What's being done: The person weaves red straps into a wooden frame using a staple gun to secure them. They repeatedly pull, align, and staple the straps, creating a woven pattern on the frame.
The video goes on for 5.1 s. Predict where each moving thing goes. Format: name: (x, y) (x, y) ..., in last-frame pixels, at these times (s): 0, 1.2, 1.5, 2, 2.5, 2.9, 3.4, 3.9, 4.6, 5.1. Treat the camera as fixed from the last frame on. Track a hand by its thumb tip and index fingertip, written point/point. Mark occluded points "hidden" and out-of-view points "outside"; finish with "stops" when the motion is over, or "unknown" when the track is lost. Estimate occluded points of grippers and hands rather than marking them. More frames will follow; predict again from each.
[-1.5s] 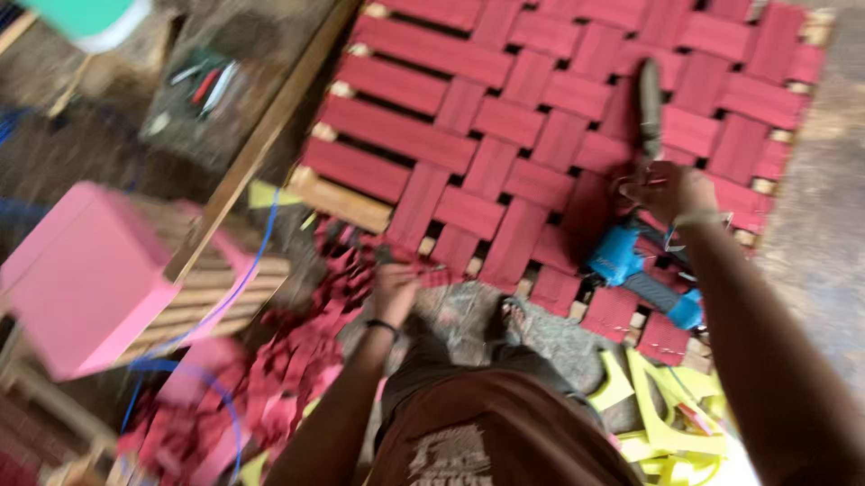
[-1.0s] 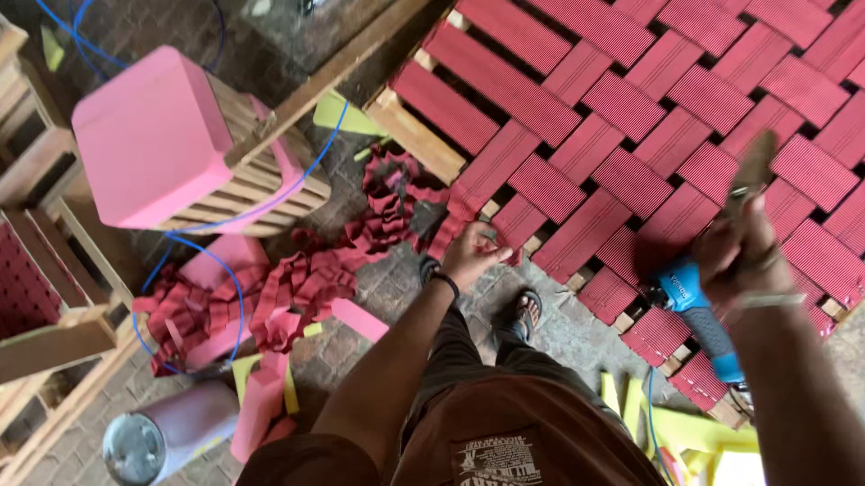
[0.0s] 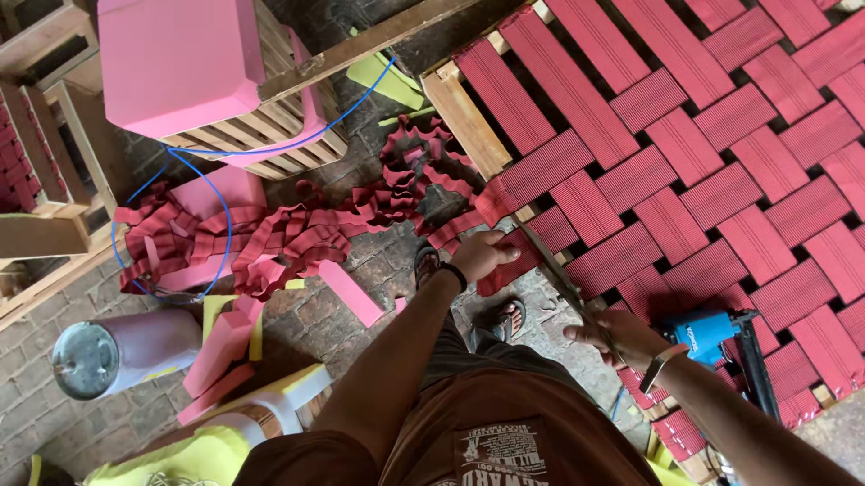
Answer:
large metal scissors: (573, 297) (570, 300) (571, 302) (545, 264) (534, 251) (562, 235) (785, 202) (792, 243) stops
red webbing strap: (506, 267) (467, 260) (466, 262) (456, 267) (456, 267) (451, 270) (436, 72) outside (611, 89) (616, 98)
red webbing strap: (480, 212) (490, 203) (496, 217) (480, 219) (480, 221) (467, 224) outside outside outside outside
left hand: (518, 254)/(501, 237) (480, 206)/(474, 213) (503, 219)/(480, 214) (487, 221)/(480, 220) (485, 224)/(476, 225) (471, 228)/(457, 227) outside outside outside outside
right hand: (571, 329)/(579, 338) (578, 333)/(583, 343) (586, 338)/(591, 350) (551, 295)/(555, 306) (540, 283)/(552, 301) (563, 271)/(570, 282) (703, 218)/(732, 219) outside (624, 78)/(630, 89) (634, 84)/(652, 103)

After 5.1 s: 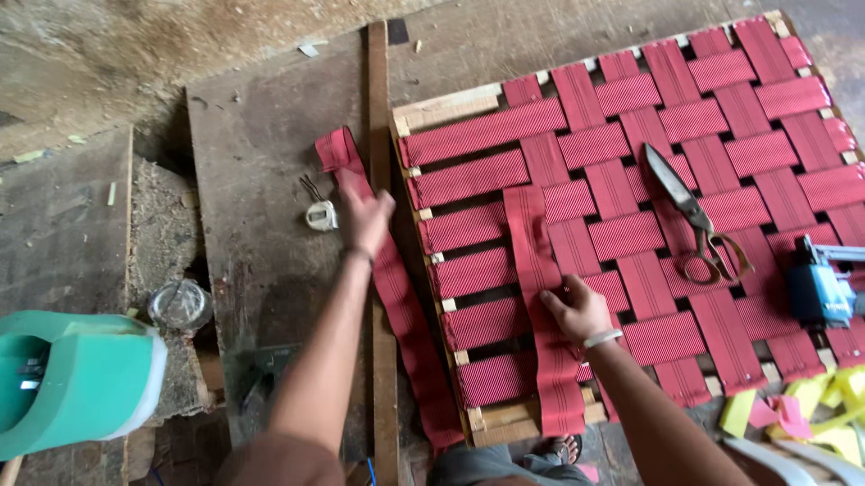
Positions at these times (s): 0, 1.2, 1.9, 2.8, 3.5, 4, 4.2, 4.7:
red webbing strap: (546, 308) (650, 426) (639, 427) (640, 420) (607, 326) (576, 325) (579, 324) (552, 257)
left hand: (398, 199)/(377, 181) (640, 396)/(612, 358) (639, 405)/(598, 359) (634, 374)/(618, 363) (577, 254)/(587, 248) (537, 261)/(551, 263) (538, 255)/(546, 253) (509, 175)/(513, 174)
right hand: (543, 291)/(560, 278) (679, 421)/(681, 426) (639, 427)/(633, 404) (636, 409)/(621, 408) (611, 293)/(623, 307) (578, 285)/(586, 287) (581, 286)/(583, 289) (539, 205)/(548, 209)

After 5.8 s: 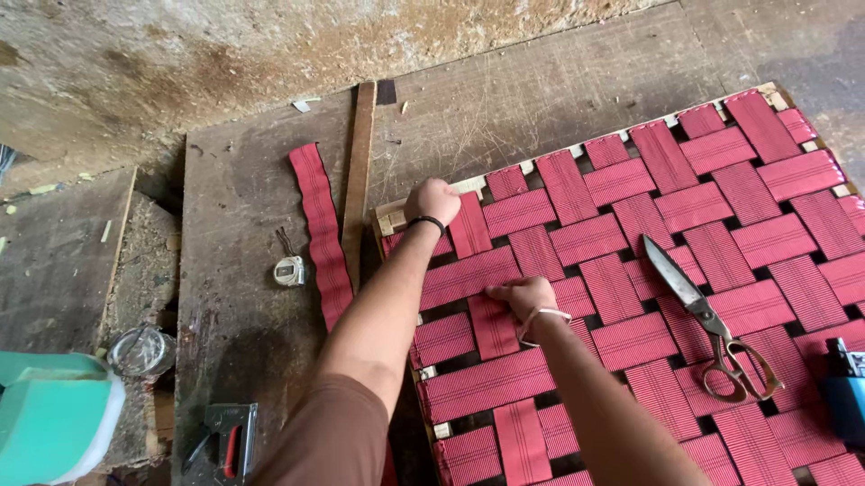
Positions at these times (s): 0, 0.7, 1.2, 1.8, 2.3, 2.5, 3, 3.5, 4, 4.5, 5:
blue pneumatic staple gun: (846, 398) (846, 398) outside (735, 419) (507, 222) (483, 200) (469, 197) (458, 201) (444, 200) (529, 222) (593, 302)
left hand: (450, 198)/(454, 195) (459, 203)/(456, 193) (471, 195)/(470, 188) (449, 197)/(452, 188) (443, 193)/(444, 188) (435, 192)/(441, 193) (432, 193)/(435, 195) (429, 195)/(432, 187) (402, 194)/(403, 165) (405, 184)/(405, 162) (471, 434)/(474, 409)
right hand: (487, 288)/(493, 292) (529, 305)/(527, 297) outside (707, 446)/(732, 455) (484, 226)/(495, 228) (463, 200)/(477, 193) (462, 201)/(470, 208) (457, 204)/(466, 215) (448, 208)/(460, 219) (530, 244)/(541, 215) (590, 341)/(606, 306)

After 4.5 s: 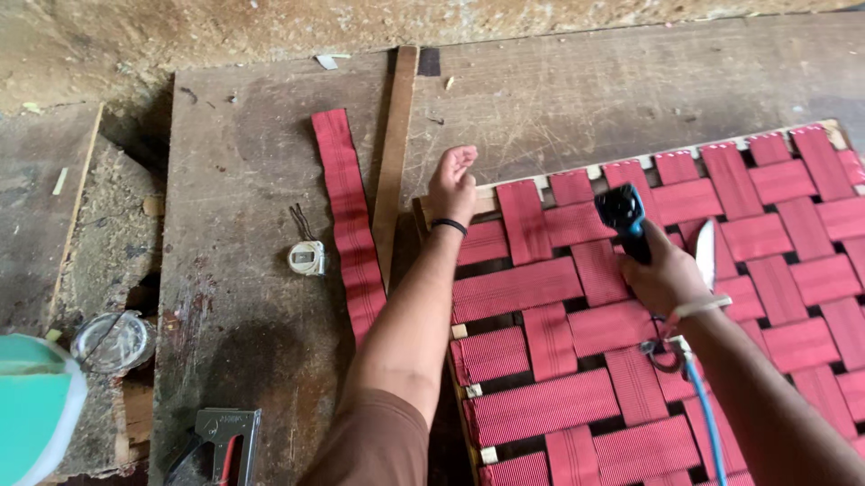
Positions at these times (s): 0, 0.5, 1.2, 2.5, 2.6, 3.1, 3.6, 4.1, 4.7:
blue pneumatic staple gun: (635, 240) (696, 323) (691, 333) stops
red webbing strap: (549, 340) (549, 340) (569, 438) (601, 436) stops
red webbing strap: (351, 229) (351, 229) (351, 229) (383, 347) (394, 371) outside outside outside outside
left hand: (466, 174)/(472, 149) (542, 463)/(546, 437) outside outside outside outside outside outside outside
right hand: (616, 260)/(628, 230) (668, 371)/(693, 337) outside outside outside outside outside outside outside

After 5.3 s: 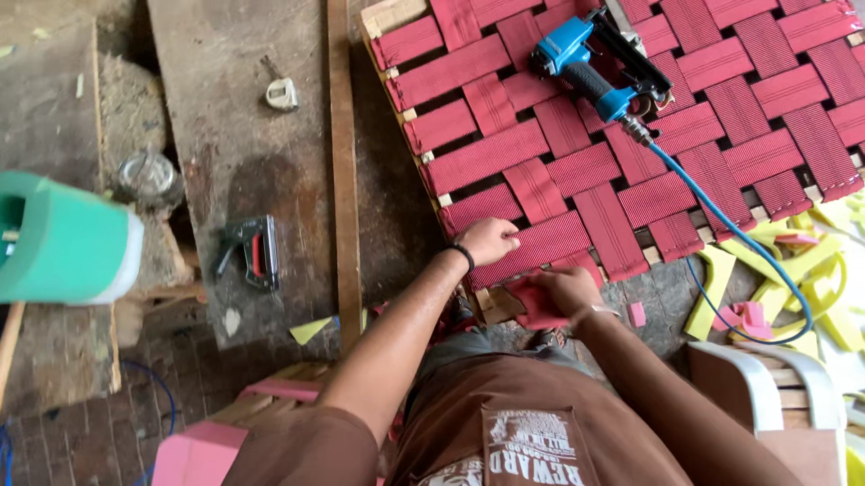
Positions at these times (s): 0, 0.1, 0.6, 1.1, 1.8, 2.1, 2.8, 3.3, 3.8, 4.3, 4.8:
red webbing strap: (538, 300) (534, 290) (523, 278) (518, 270) (492, 214) (474, 181) (430, 91) (429, 95) (412, 70) stops
left hand: (522, 243)/(519, 231) (514, 235)/(516, 227) (504, 186)/(511, 186) (498, 186)/(498, 186) (446, 107)/(448, 107) (449, 127)/(452, 128) (394, 32)/(402, 28) (410, 29)/(407, 28) (391, 6)/(393, 6) outside (383, 1)/outside
right hand: (537, 275)/(533, 278) (534, 265)/(528, 268) (520, 222)/(519, 225) (521, 226)/(517, 227) (481, 146)/(483, 153) (479, 138)/(477, 140) (418, 53)/(437, 65) (428, 59)/(436, 64) (421, 56)/(431, 55) (399, 1)/outside outside

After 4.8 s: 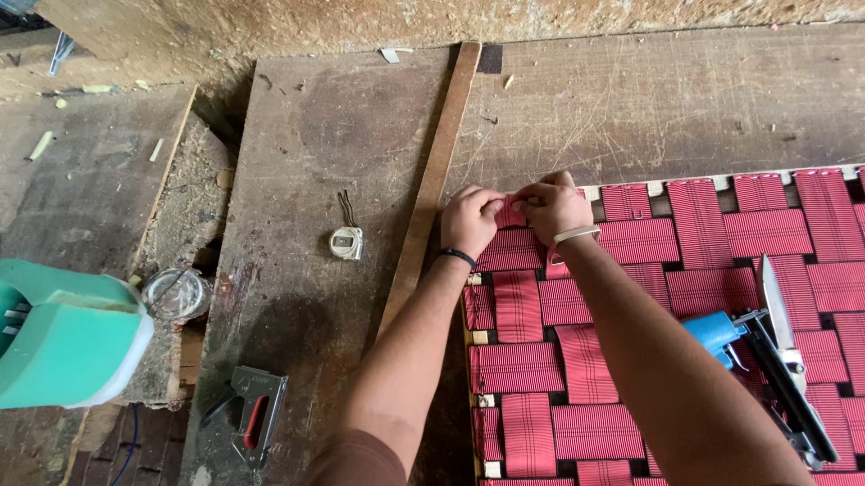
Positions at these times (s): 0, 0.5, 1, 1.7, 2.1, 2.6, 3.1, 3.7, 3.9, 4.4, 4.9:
blue pneumatic staple gun: (757, 367) (740, 375) (677, 320) (556, 216) (541, 222) (552, 221) (773, 386) outside stops
red webbing strap: (585, 364) (585, 364) (585, 364) (585, 364) (585, 364) (585, 364) (585, 364) (585, 364) (585, 364) (590, 473) (618, 468)
red webbing strap: (518, 306) (520, 304) (520, 304) (528, 303) (533, 428) stops
left hand: (501, 201)/(502, 194) (501, 198)/(502, 193) (504, 198)/(500, 196) (501, 198)/(499, 199) (473, 199)/(473, 174) (470, 199)/(465, 176) (476, 190)/(474, 167) outside outside outside outside
right hand: (515, 203)/(520, 191) (696, 420)/(741, 392) (654, 353)/(661, 329) (542, 233)/(548, 240) (526, 233)/(534, 240) (533, 235)/(540, 238) (739, 427)/(789, 374) outside outside outside outside

